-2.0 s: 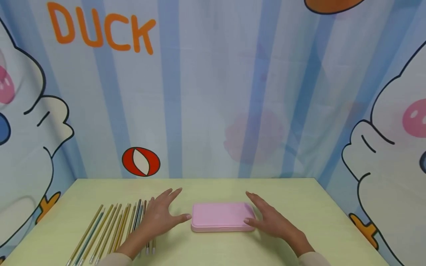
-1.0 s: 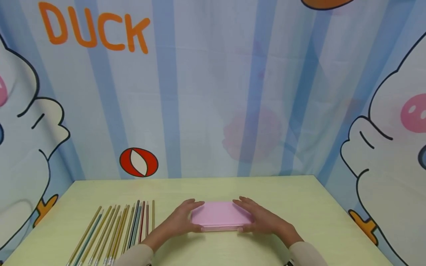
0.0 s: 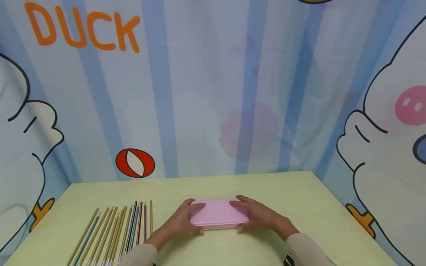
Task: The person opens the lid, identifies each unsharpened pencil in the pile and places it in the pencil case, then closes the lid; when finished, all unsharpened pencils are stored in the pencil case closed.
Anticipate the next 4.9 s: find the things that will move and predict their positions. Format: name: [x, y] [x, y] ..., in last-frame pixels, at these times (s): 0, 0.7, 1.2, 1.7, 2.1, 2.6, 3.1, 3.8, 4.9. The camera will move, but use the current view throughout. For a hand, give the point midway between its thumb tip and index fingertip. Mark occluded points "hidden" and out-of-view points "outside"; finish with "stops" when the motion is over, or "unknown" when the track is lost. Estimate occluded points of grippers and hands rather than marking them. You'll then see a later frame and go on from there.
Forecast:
left hand: [205, 211] [205, 211] [206, 211] [206, 211] [206, 211] [207, 210] [206, 210] [205, 208] [199, 201]
right hand: [231, 208] [230, 208] [230, 209] [231, 208] [230, 209] [232, 206] [231, 206] [232, 205] [235, 194]

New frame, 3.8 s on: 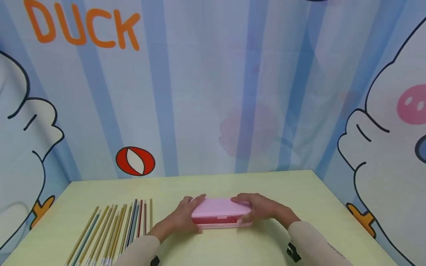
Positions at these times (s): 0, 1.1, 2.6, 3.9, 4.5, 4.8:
pink pencil case: [222, 213] [222, 212] [221, 206] [221, 203] stops
left hand: [205, 206] [199, 200] [195, 196] [201, 205] stops
right hand: [232, 204] [235, 193] [239, 179] [239, 175] [242, 176] [245, 192]

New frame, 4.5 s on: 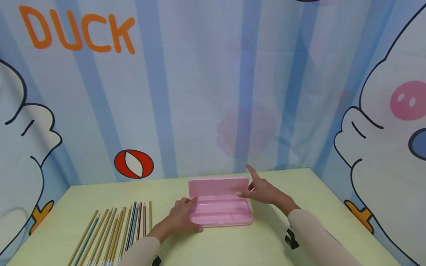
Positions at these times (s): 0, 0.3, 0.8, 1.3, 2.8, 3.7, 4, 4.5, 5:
left hand: [201, 206] [201, 207] [201, 207] [200, 207] [196, 206] [154, 200] [136, 203] [108, 209] [98, 219]
right hand: [240, 176] [244, 192] [239, 202] stops

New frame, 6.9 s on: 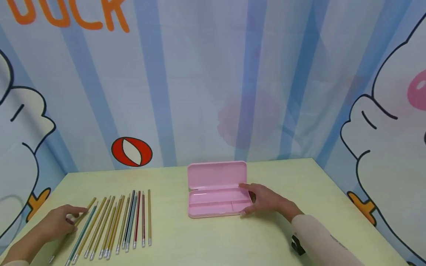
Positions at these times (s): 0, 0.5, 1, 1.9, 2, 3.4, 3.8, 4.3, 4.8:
yellow unsharpened pencil: hidden [73, 229] [69, 229] [66, 218] [66, 219] [117, 204] [139, 202] [165, 196] [181, 193]

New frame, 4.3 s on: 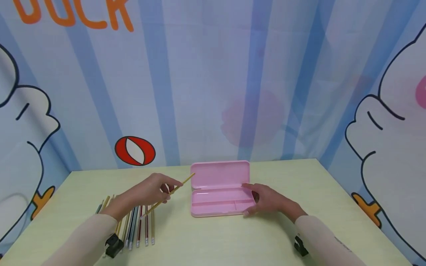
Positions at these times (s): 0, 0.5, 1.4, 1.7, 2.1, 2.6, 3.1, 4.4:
yellow unsharpened pencil: [168, 196] [184, 193] [207, 191] [211, 192] [216, 194] [218, 196] [221, 198] [221, 198]
left hand: [179, 188] [192, 187] [211, 186] [215, 187] [220, 187] [223, 189] [225, 189] [195, 182]

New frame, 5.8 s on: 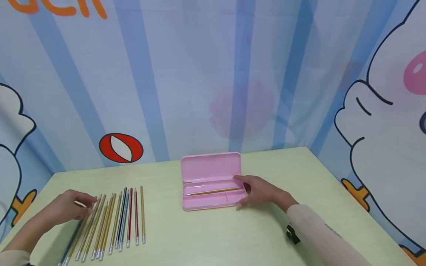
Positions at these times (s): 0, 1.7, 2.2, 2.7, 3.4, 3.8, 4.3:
yellow unsharpened pencil: [81, 231] hidden hidden hidden [84, 228] [82, 220] [87, 209]

